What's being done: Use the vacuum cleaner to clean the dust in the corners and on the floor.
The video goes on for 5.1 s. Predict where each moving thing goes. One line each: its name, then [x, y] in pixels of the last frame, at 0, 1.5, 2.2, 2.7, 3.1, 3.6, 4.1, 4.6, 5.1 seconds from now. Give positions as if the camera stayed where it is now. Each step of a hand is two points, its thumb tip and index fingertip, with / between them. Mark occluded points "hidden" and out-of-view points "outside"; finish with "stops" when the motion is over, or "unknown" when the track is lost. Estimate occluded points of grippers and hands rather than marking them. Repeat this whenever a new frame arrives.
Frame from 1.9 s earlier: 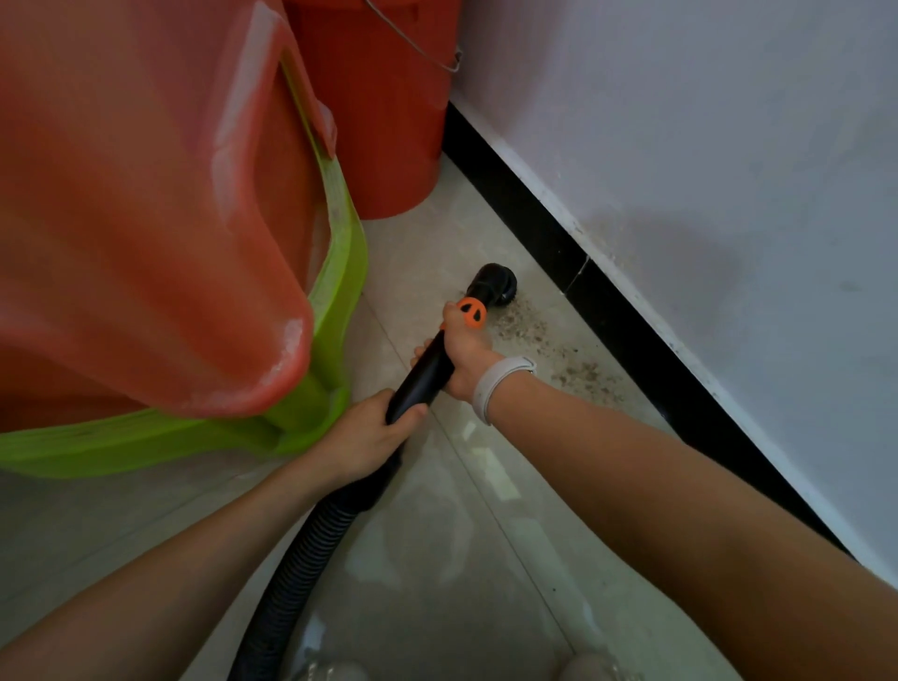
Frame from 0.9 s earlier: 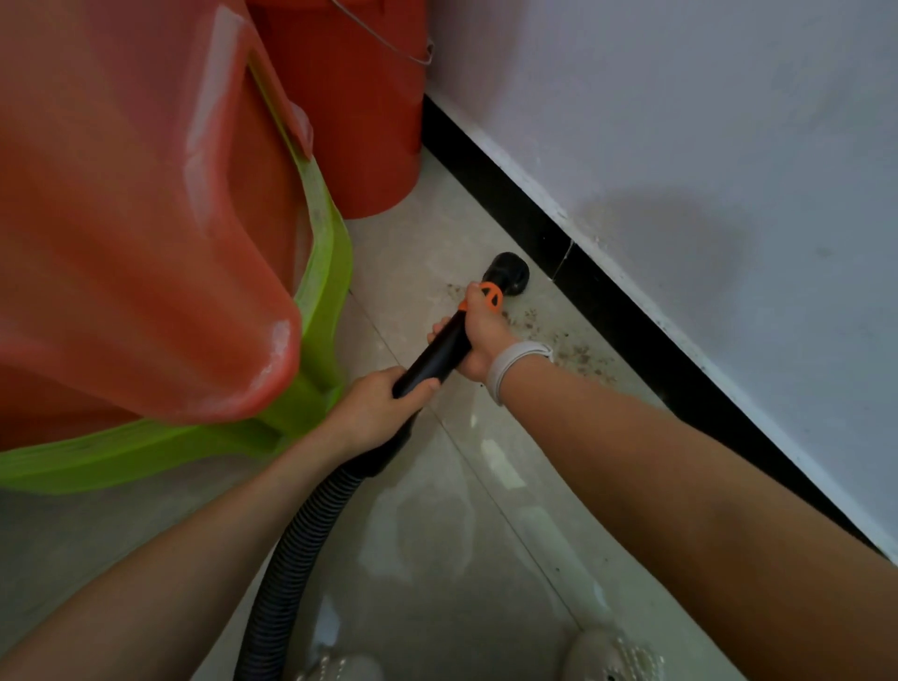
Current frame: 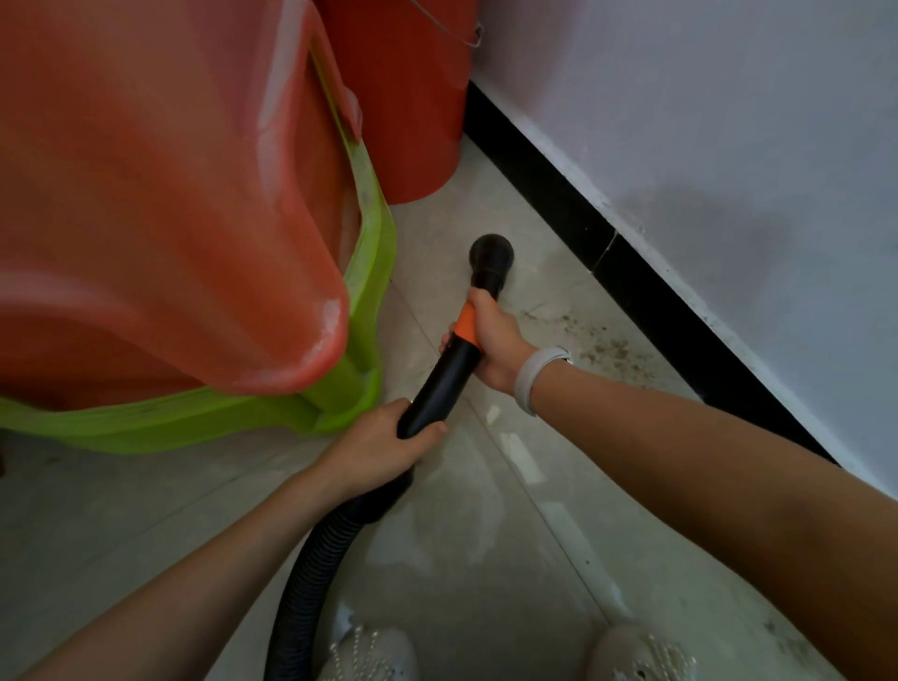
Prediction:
black vacuum hose with orange collar and brush nozzle: [445, 379] [402, 403] [434, 404] [444, 386] [401, 458] [363, 530] [344, 627] [450, 503] [393, 506]
left hand: [444, 422]/[421, 431] [410, 431]/[390, 456] [436, 436]/[411, 451] [417, 430]/[402, 410] [414, 483]/[387, 497] [376, 512]/[371, 543] [371, 517]/[363, 552] [452, 523]/[429, 544] [404, 519]/[379, 543]
right hand: [458, 296]/[461, 314] [404, 314]/[406, 341] [454, 315]/[456, 335] [485, 284]/[480, 308] [424, 350]/[424, 366] [381, 404]/[389, 425] [353, 449]/[366, 466] [514, 379]/[504, 401] [419, 400]/[422, 416]

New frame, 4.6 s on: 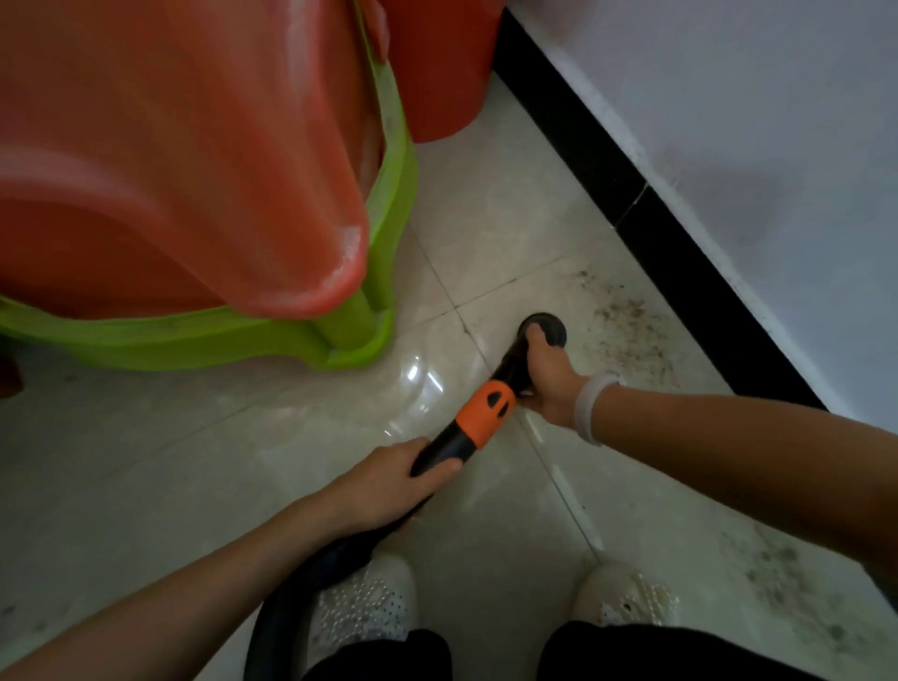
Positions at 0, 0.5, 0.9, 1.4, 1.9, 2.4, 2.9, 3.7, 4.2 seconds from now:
black vacuum hose with orange collar and brush nozzle: [455, 442] [400, 439] [399, 462] [397, 437] [401, 427] [403, 485] [471, 375] [545, 380] [571, 425]
left hand: [457, 458]/[434, 476] [411, 451]/[386, 471] [410, 478]/[376, 491] [411, 446]/[389, 464] [414, 434]/[390, 455] [420, 497]/[393, 518] [492, 383]/[468, 401] [547, 406]/[513, 406] [562, 457]/[528, 449]
right hand: [526, 328]/[513, 351] [430, 341]/[432, 357] [437, 370]/[437, 385] [453, 345]/[446, 366] [448, 341]/[439, 363] [442, 385]/[433, 414] [502, 316]/[495, 337] [600, 300]/[590, 318] [636, 360]/[619, 374]

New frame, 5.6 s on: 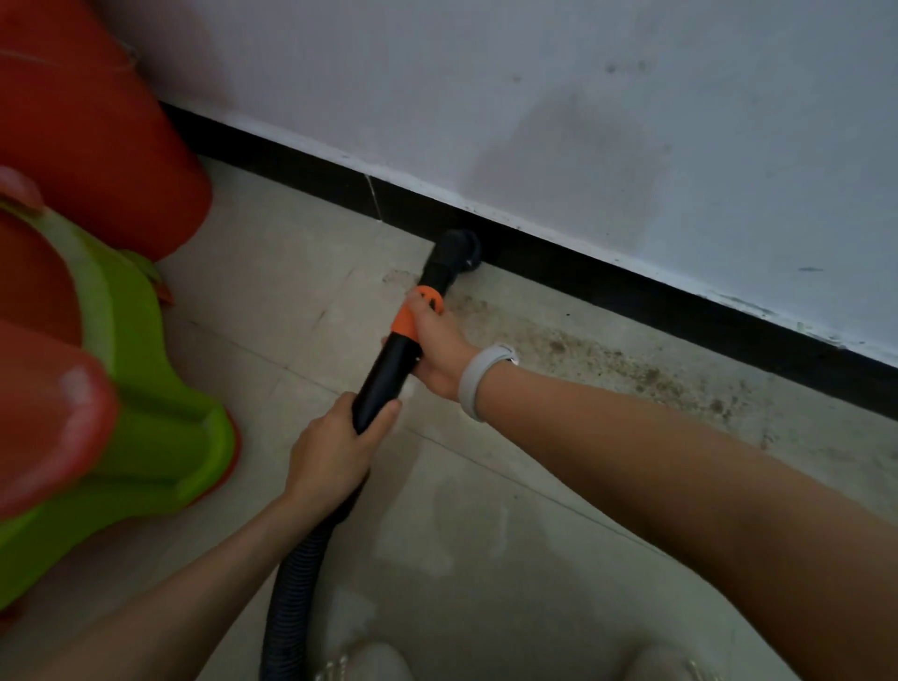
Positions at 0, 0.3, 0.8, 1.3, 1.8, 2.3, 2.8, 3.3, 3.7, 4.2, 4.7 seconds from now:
black vacuum hose with orange collar and brush nozzle: [386, 378] [294, 372] [311, 375] [342, 387] [386, 397] [432, 404] [452, 392] [394, 363] [470, 392] [548, 408] [404, 395]
left hand: [393, 400]/[371, 420] [299, 393]/[297, 430] [317, 393]/[312, 426] [348, 406]/[336, 441] [389, 421]/[370, 450] [431, 435]/[411, 461] [456, 417]/[431, 438] [401, 386]/[384, 413] [474, 419]/[449, 439] [551, 434]/[521, 447] [408, 421]/[388, 443]
right hand: [406, 296]/[407, 312] [303, 295]/[305, 318] [321, 296]/[324, 321] [362, 307]/[360, 330] [417, 323]/[412, 343] [461, 340]/[457, 355] [486, 317]/[479, 337] [408, 286]/[407, 312] [503, 320]/[492, 343] [591, 345]/[575, 364] [430, 312]/[427, 334]

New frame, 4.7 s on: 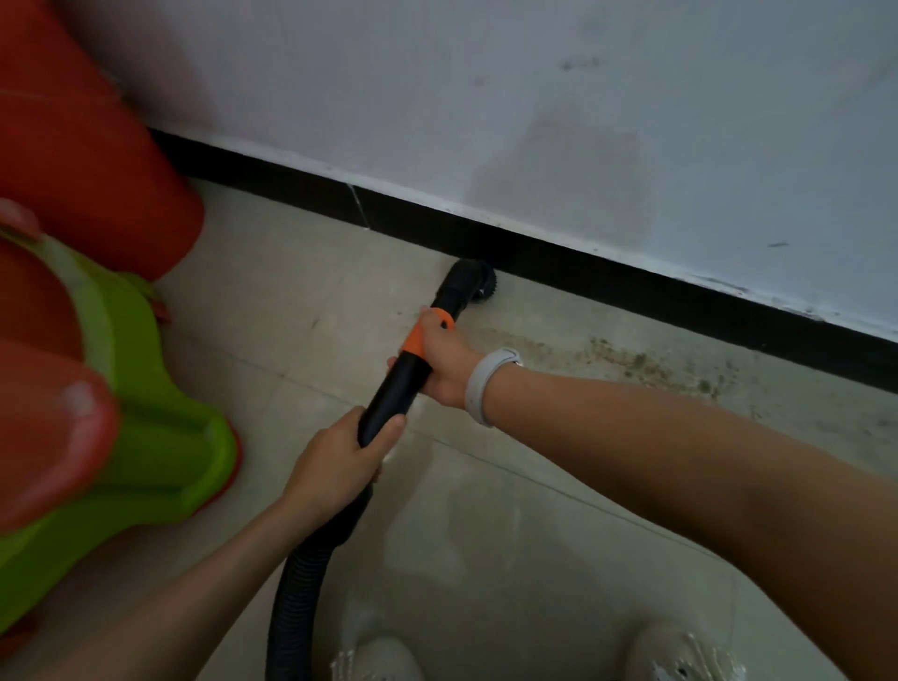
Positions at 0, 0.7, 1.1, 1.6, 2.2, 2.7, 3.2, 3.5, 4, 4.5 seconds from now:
black vacuum hose with orange collar and brush nozzle: [396, 392] [305, 430] [335, 442] [302, 424] [373, 433] [421, 450] [320, 468] [352, 483] [449, 481] [437, 458]
left hand: [400, 415]/[382, 438] [308, 449]/[301, 483] [334, 465]/[323, 494] [308, 439]/[301, 472] [373, 456]/[358, 480] [422, 474]/[400, 496] [323, 478]/[320, 514] [356, 493]/[342, 529] [451, 495]/[431, 518] [441, 465]/[424, 491]
right hand: [417, 311]/[416, 332] [305, 345]/[312, 366] [356, 357]/[350, 387] [302, 334]/[308, 359] [393, 359]/[393, 375] [456, 374]/[453, 393] [325, 382]/[327, 401] [368, 401]/[369, 422] [481, 407]/[481, 425] [465, 384]/[465, 404]

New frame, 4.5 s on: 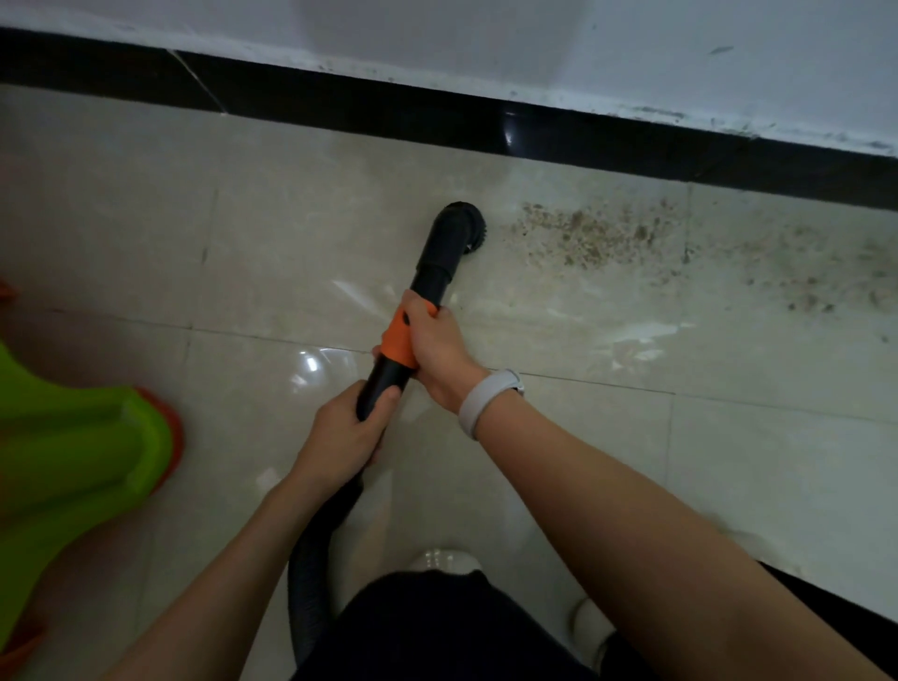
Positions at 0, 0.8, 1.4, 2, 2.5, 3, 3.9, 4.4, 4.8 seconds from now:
black vacuum hose with orange collar and brush nozzle: [384, 381] [424, 348] [509, 360] [278, 501] [384, 493] [337, 522] [305, 558] [378, 509] [512, 410]
left hand: [390, 387]/[380, 416] [439, 350]/[432, 388] [533, 372]/[512, 398] [284, 509]/[296, 545] [389, 504]/[384, 538] [334, 515]/[345, 547] [311, 547]/[318, 583] [385, 505]/[384, 538] [535, 406]/[516, 437]
right hand: [395, 296]/[400, 317] [425, 265]/[429, 285] [527, 282]/[530, 301] [255, 400]/[273, 412] [392, 392]/[392, 409] [332, 424]/[339, 441] [293, 414]/[297, 445] [384, 378]/[388, 402] [563, 306]/[556, 331]

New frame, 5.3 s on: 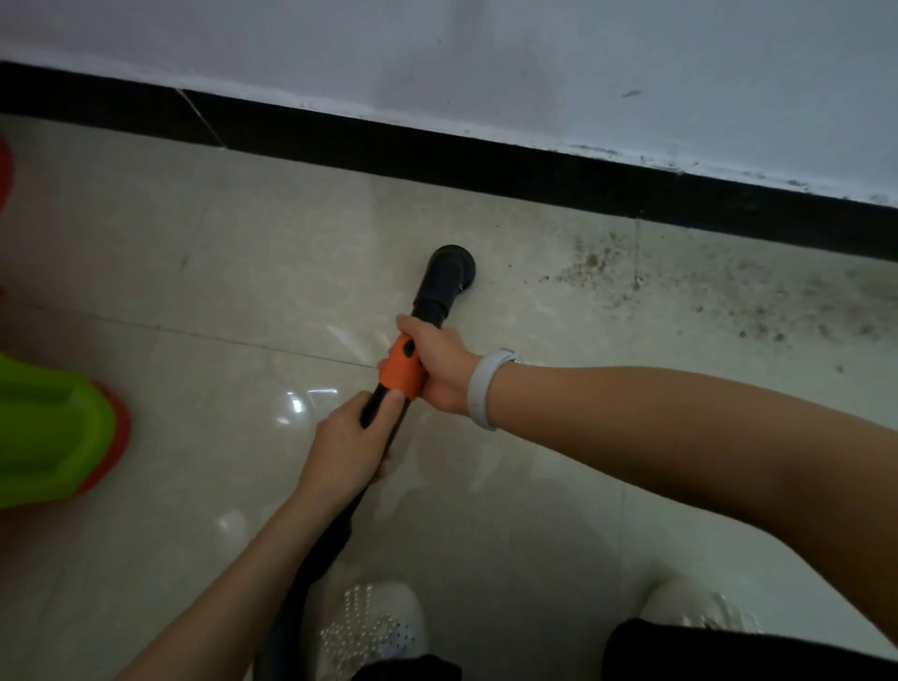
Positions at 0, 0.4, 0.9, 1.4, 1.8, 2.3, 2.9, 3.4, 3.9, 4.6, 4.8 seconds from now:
black vacuum hose with orange collar and brush nozzle: [383, 400] [467, 393] [546, 346] [444, 341] [428, 324] [511, 323] [532, 321] [452, 351] [513, 352] [485, 327] [535, 325]
left hand: [398, 388]/[395, 421] [492, 380]/[475, 412] [560, 362]/[518, 375] [452, 351]/[422, 385] [435, 327]/[423, 377] [523, 327]/[497, 369] [540, 325]/[512, 361] [462, 359]/[439, 396] [523, 360]/[497, 399] [497, 331]/[476, 373] [550, 331]/[519, 368]
right hand: [393, 324]/[401, 340] [490, 320]/[492, 341] [590, 268]/[586, 284] [460, 250]/[468, 266] [432, 249]/[437, 264] [526, 253]/[526, 271] [552, 251]/[548, 271] [465, 274]/[468, 290] [533, 281]/[531, 300] [495, 253]/[492, 273] [553, 254]/[544, 276]

